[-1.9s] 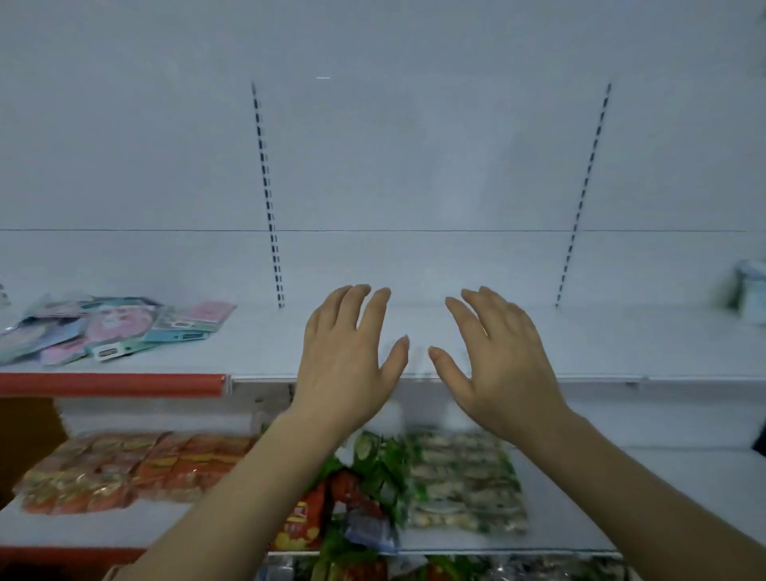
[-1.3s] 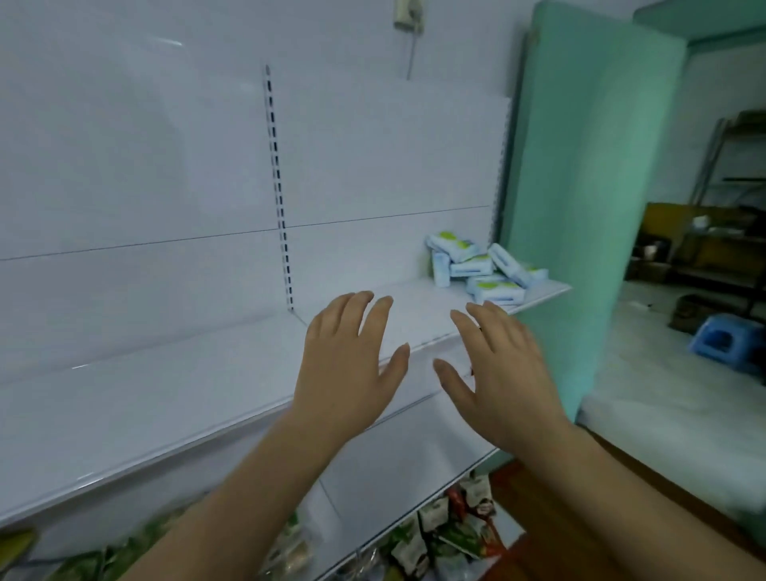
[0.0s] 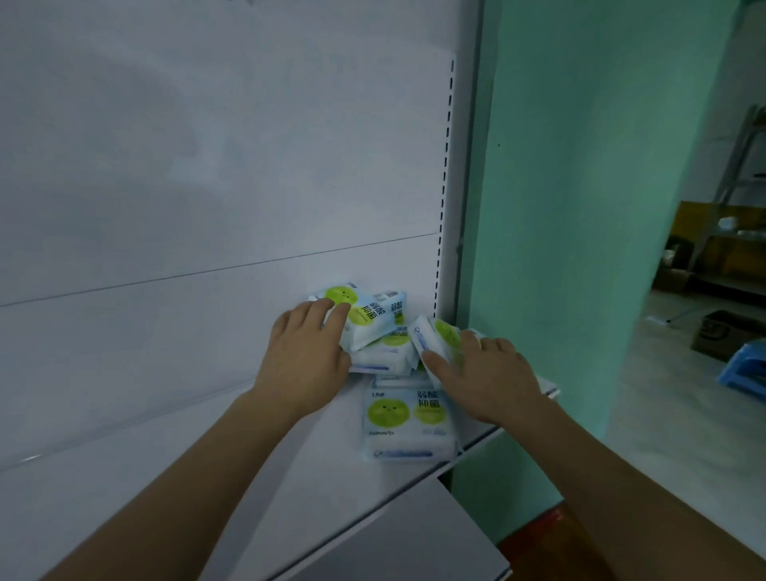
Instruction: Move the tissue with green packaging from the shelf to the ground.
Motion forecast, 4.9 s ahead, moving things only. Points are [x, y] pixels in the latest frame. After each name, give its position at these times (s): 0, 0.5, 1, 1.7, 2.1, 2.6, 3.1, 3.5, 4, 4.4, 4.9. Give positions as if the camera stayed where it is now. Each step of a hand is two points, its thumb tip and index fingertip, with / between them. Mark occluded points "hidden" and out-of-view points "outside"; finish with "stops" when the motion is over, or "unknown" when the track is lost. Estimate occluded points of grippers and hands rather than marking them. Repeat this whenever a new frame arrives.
pale blue tissue pack with green circles: [359, 311] [367, 319] [364, 324] [330, 328] [86, 463] hidden hidden hidden hidden hidden hidden
pale blue tissue pack with green circles: [443, 347] [420, 334] [415, 330] [384, 310] [207, 395] hidden hidden hidden hidden hidden hidden
left hand: [338, 351]/[340, 314] [350, 346]/[365, 289] [364, 353]/[362, 305] [366, 350]/[326, 283] [143, 519]/[55, 380] unknown
right hand: [427, 353]/[463, 331] [425, 358]/[417, 312] [400, 346]/[405, 301] [389, 345]/[360, 278] [225, 444]/[153, 357] unknown

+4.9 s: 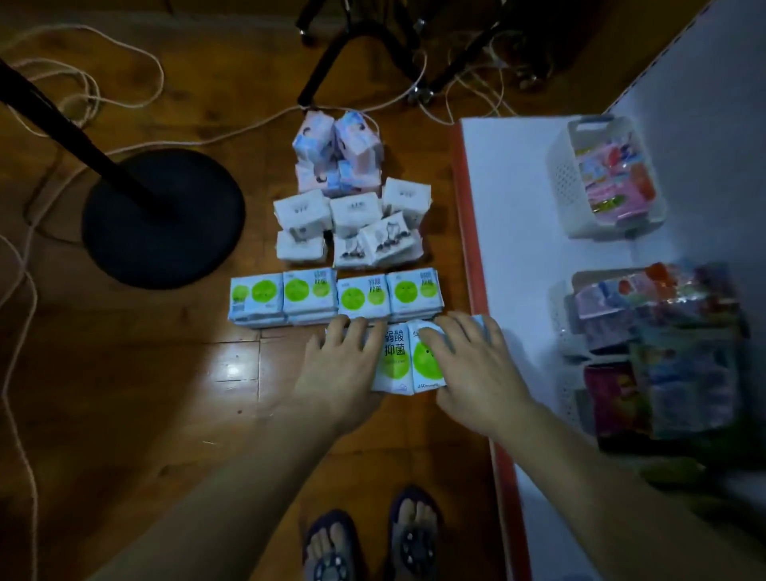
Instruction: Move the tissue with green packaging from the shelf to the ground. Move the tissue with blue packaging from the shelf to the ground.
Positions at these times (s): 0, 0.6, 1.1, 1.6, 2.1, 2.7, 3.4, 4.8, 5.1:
pale blue tissue pack with green circles: [444, 352] [415, 346] stops
left hand: [388, 382]/[383, 314] [373, 365]/[374, 326] [380, 371]/[372, 328] [389, 313]/[351, 223] unknown
right hand: [449, 388]/[427, 333] [414, 365]/[401, 336] [407, 363]/[406, 329] [482, 303]/[491, 217] unknown

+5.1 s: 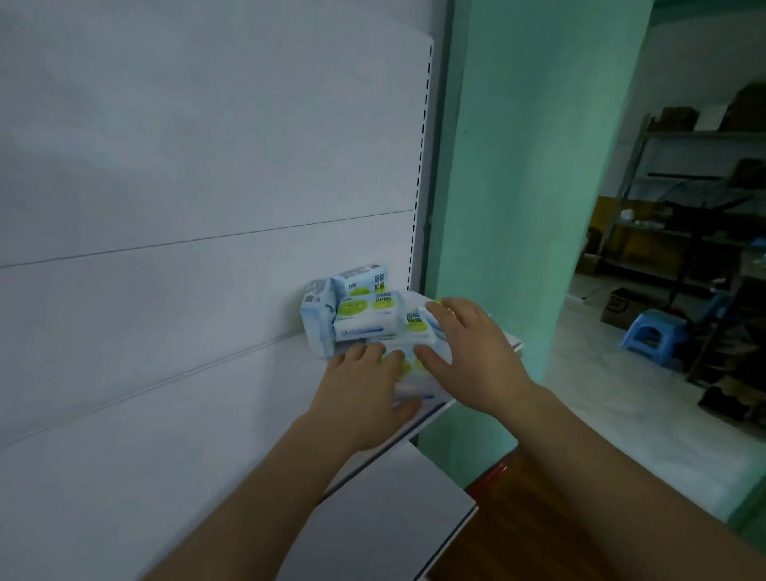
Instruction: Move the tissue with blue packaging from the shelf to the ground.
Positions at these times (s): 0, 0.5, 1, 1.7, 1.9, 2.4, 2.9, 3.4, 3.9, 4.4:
pale blue tissue pack with green circles: [407, 369] [374, 374] [285, 414] [257, 430] [163, 484] hidden hidden hidden hidden hidden
pale blue tissue pack with green circles: [369, 315] [367, 313] [392, 357] [325, 392] [253, 421] hidden hidden hidden hidden hidden
left hand: [422, 397]/[401, 361] [393, 405]/[358, 372] [311, 446]/[277, 377] [279, 468]/[247, 373] [192, 523]/[134, 408] unknown
right hand: [418, 344]/[432, 312] [372, 331]/[384, 309] [413, 372]/[383, 330] [319, 453]/[284, 358] [250, 492]/[192, 389] unknown

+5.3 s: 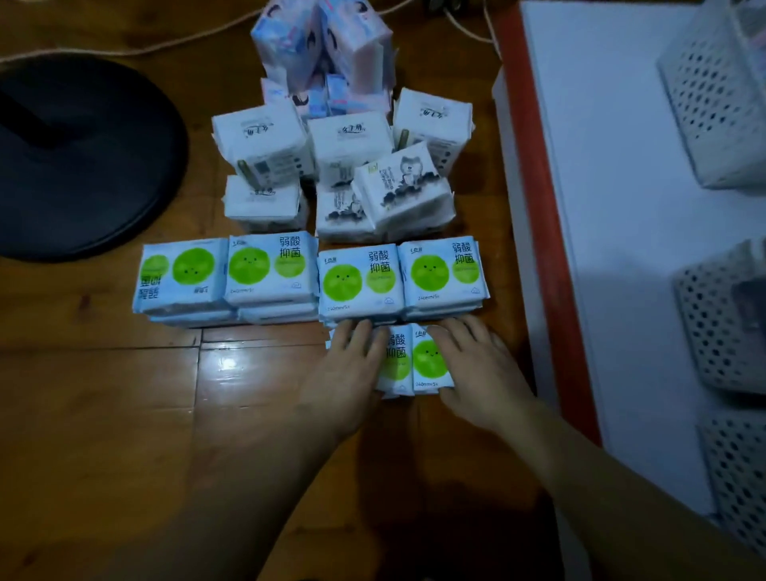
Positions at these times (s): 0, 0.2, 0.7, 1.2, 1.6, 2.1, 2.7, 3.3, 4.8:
left hand: [381, 391]/[381, 326] [386, 388]/[384, 323] [410, 441]/[376, 298] unknown
right hand: [445, 393]/[431, 332] [434, 390]/[429, 325] [528, 429]/[534, 282] unknown

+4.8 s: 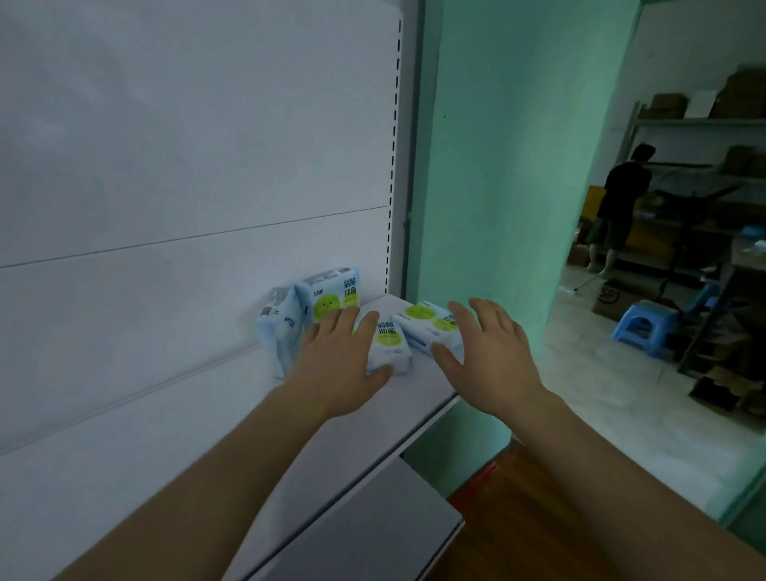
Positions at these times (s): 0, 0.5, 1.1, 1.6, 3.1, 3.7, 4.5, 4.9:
pale blue tissue pack with green circles: [377, 345] [375, 345] [387, 356] [323, 366] hidden hidden hidden hidden
pale blue tissue pack with green circles: [431, 328] [435, 330] [433, 336] [370, 338] hidden hidden hidden hidden
left hand: [391, 360]/[375, 307] [396, 370]/[358, 325] [405, 382]/[375, 325] [340, 395]/[295, 314] unknown
right hand: [437, 341]/[454, 303] [455, 345]/[428, 309] [434, 369]/[404, 331] [370, 380]/[329, 307] unknown

